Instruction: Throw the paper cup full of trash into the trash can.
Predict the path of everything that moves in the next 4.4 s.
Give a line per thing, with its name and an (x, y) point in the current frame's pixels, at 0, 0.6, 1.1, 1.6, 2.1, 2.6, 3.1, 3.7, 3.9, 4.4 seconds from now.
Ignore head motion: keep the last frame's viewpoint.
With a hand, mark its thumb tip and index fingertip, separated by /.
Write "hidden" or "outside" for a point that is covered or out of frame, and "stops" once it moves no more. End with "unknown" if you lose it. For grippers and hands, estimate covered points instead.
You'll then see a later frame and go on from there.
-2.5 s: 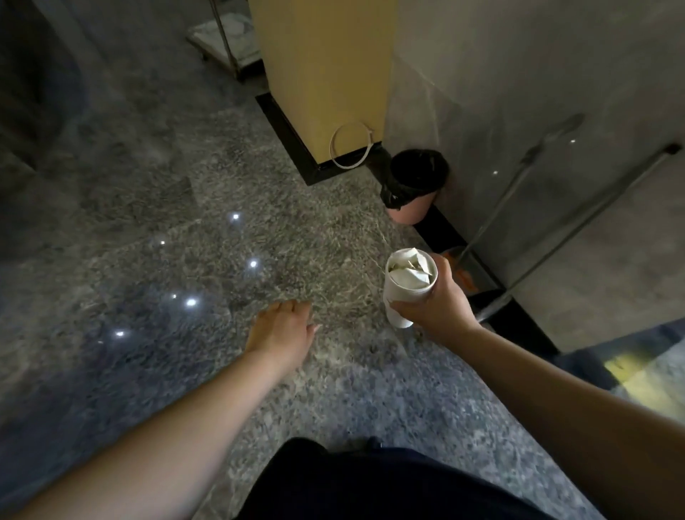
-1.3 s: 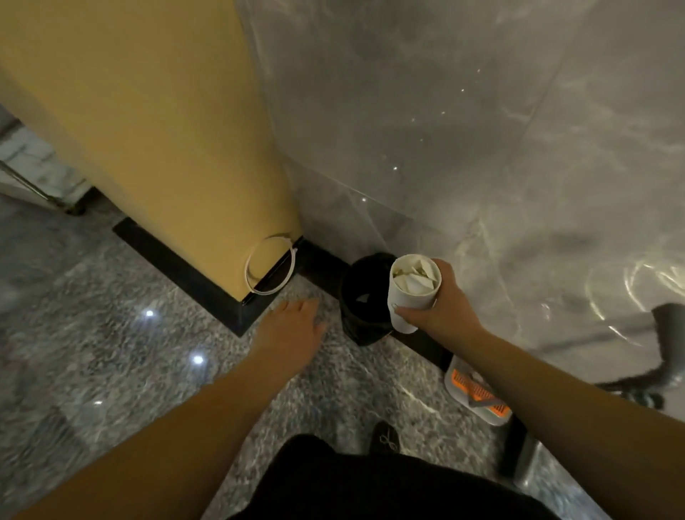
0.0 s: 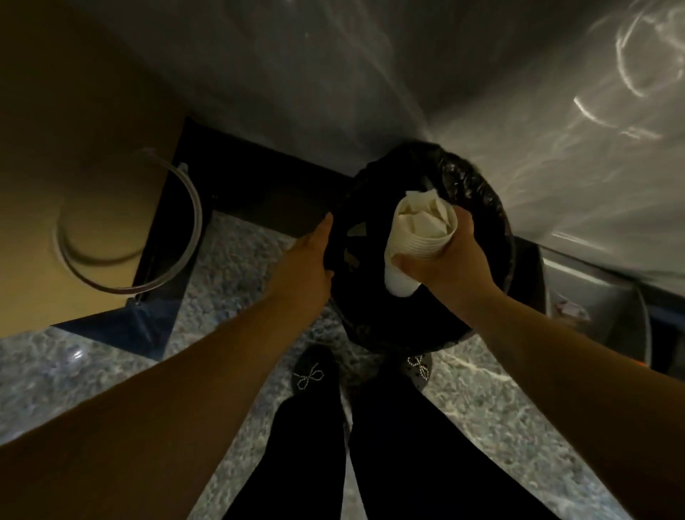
white paper cup stuffed with scraps: (417, 241) (378, 268) (378, 268) hidden hidden hidden hidden hidden hidden hidden
left hand: (332, 266)/(325, 210) (335, 279)/(331, 228) unknown
right hand: (394, 257)/(436, 208) (464, 301)/(474, 272) unknown

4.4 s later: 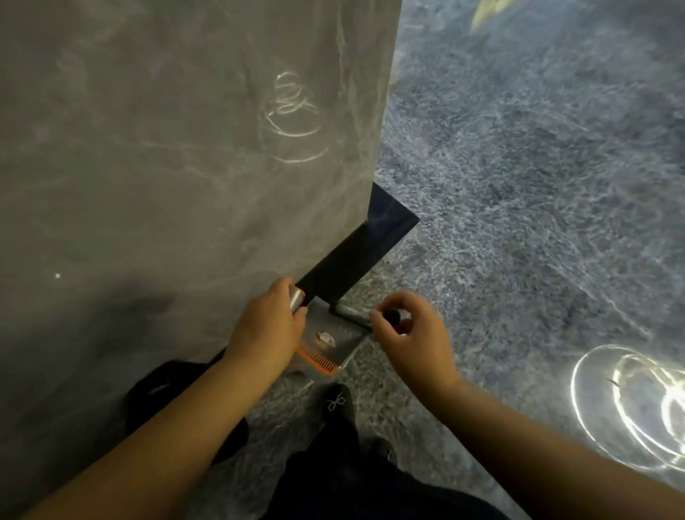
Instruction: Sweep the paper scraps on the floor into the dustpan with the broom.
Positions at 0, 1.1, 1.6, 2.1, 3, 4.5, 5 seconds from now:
metal-handled broom: (364, 317) (382, 417) (400, 451) outside outside hidden hidden
gray dustpan with orange comb: (326, 341) (324, 445) (360, 515) outside hidden hidden hidden
left hand: (308, 302)/(293, 281) (315, 442)/(324, 393) (368, 488)/(385, 446) outside unknown
right hand: (371, 314)/(376, 311) (342, 497)/(346, 467) outside outside outside unknown

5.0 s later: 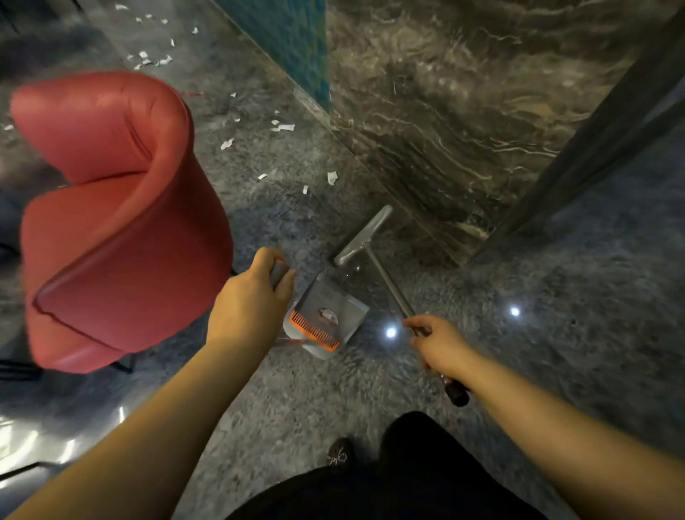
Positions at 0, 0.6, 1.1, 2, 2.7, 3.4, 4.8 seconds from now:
metal-handled broom: (391, 284) (391, 161) (398, 144) (406, 135) (413, 126) (389, 133) (342, 78)
gray dustpan with orange comb: (326, 317) (335, 159) (334, 114) (358, 87) (366, 78) (362, 86) (279, 60)
left hand: (294, 269)/(280, 264) (314, 123)/(303, 121) (319, 83)/(311, 80) (351, 68)/(346, 66) (356, 63)/(352, 61) (359, 60)/(352, 59) (263, 36)/(258, 37)
right hand: (410, 336)/(401, 322) (418, 189)/(403, 180) (414, 157)/(412, 153) (417, 143)/(422, 142) (425, 133)/(427, 136) (409, 132)/(408, 141) (351, 78)/(353, 86)

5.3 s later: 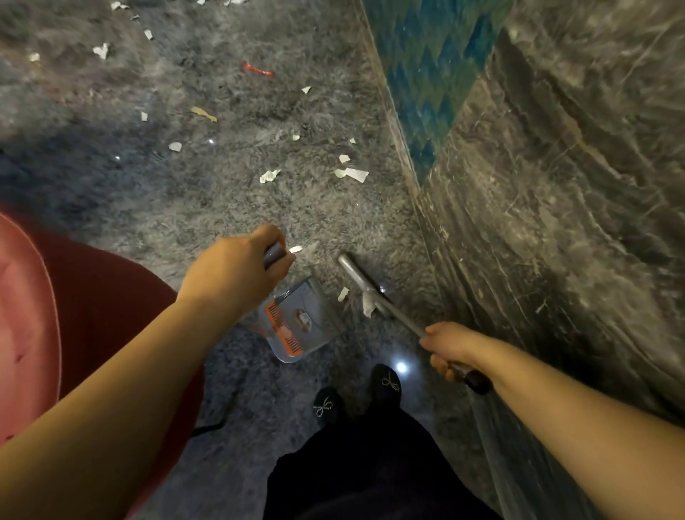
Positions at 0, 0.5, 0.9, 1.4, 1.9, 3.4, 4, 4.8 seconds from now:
metal-handled broom: (399, 315) (363, 321) (348, 265) (316, 180) (294, 190) (376, 44) (358, 42) (345, 33)
gray dustpan with orange comb: (301, 321) (287, 324) (249, 304) (216, 209) (203, 174) (292, 12) outside outside
squarish white paper scrap: (369, 303) (298, 342) (294, 327) (266, 293) (262, 289) hidden hidden hidden
long white paper scrap: (356, 175) (356, 175) (356, 175) (356, 175) (356, 175) (356, 175) (356, 175) (287, 7)
left hand: (290, 253)/(274, 248) (259, 257)/(246, 253) (189, 240)/(177, 241) (171, 160)/(156, 167) (171, 136)/(158, 137) outside outside outside
right hand: (424, 341)/(426, 341) (395, 341)/(392, 329) (369, 285)/(366, 278) (335, 185)/(335, 186) (310, 198)/(307, 197) (389, 46)/(392, 52) (375, 51)/(372, 51) (363, 43)/(359, 39)

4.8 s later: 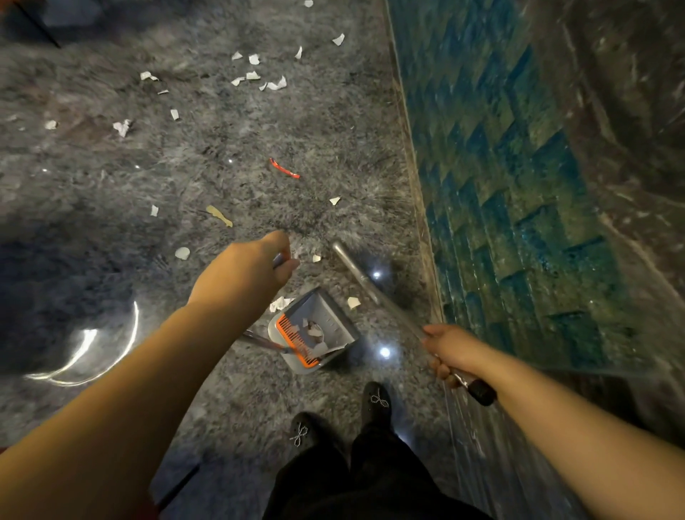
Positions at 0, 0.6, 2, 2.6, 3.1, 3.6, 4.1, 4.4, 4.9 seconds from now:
metal-handled broom: (400, 315) (373, 340) (355, 341) (327, 309) (311, 246) (283, 247) (247, 329) (243, 320) (285, 243)
gray dustpan with orange comb: (312, 330) (306, 340) (263, 369) (188, 378) (167, 330) (156, 310) (144, 352) (128, 377) (165, 263)
long white paper scrap: (332, 350) (324, 357) (283, 390) (212, 391) (189, 342) (179, 320) hidden hidden hidden
small cream paper scrap: (353, 302) (339, 313) (307, 332) (260, 329) (245, 325) (243, 325) hidden hidden hidden
crumpled white paper scrap: (280, 305) (280, 305) (280, 305) (280, 305) (280, 305) (280, 305) (252, 344) (240, 348) (260, 271)
tiny white paper scrap: (317, 258) (317, 258) (317, 258) (317, 258) (317, 258) (288, 264) hidden hidden hidden
left hand: (296, 257)/(281, 260) (302, 265)/(287, 267) (249, 298)/(232, 302) (137, 311)/(119, 321) (121, 264)/(99, 273) (117, 255)/(98, 263) (109, 283)/(91, 292) (72, 314)/(57, 323) (100, 223)/(89, 228)
right hand: (424, 339)/(419, 335) (403, 359)/(392, 358) (388, 358)/(378, 362) (355, 335)/(352, 327) (333, 253)/(336, 263) (307, 248)/(306, 255) (275, 329)/(278, 336) (269, 332)/(275, 319) (300, 265)/(307, 255)

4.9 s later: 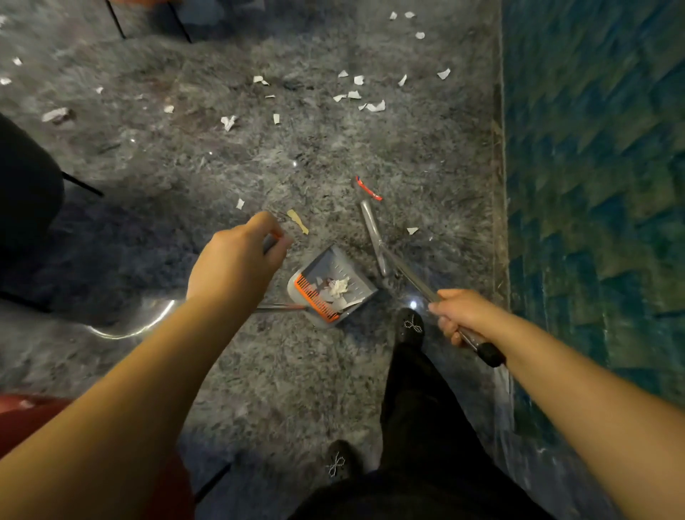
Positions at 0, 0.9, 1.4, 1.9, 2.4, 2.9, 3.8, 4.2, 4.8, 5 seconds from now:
metal-handled broom: (413, 280) (488, 146) (453, 159) (431, 144) (399, 117) (382, 92) (351, 77) (333, 107) (290, 156) (275, 168)
gray dustpan with orange comb: (332, 286) (432, 119) (426, 112) (387, 110) (324, 78) (324, 47) (297, 45) (250, 86) (203, 155) (196, 167)
crumpled white paper scrap: (338, 286) (387, 222) (386, 221) (371, 212) (327, 184) (325, 175) (315, 178) (278, 223) (245, 271) (242, 271)
red wrapper strip: (368, 190) (368, 190) (372, 176) (366, 159) (366, 159) (362, 144) (306, 128) (265, 172) (224, 224) (221, 230)
tan paper strip: (298, 221) (298, 221) (298, 221) (298, 221) (298, 221) (298, 221) (298, 221) (298, 221) (282, 225) (266, 241)
left hand: (287, 236)/(275, 238) (424, 64)/(413, 65) (415, 65)/(403, 66) (360, 57)/(349, 59) (306, 34)/(295, 37) outside (260, 3)/(250, 7) (214, 38)/(204, 43) (138, 115)/(126, 119) (129, 127)/(118, 135)
right hand: (430, 308)/(431, 296) (499, 154)/(492, 163) (474, 166)/(466, 173) (449, 150)/(442, 159) (413, 121)/(415, 125) (395, 96)/(392, 101) (368, 76)/(368, 82) (352, 107)/(352, 111) (307, 152)/(306, 157) (288, 162)/(287, 166)

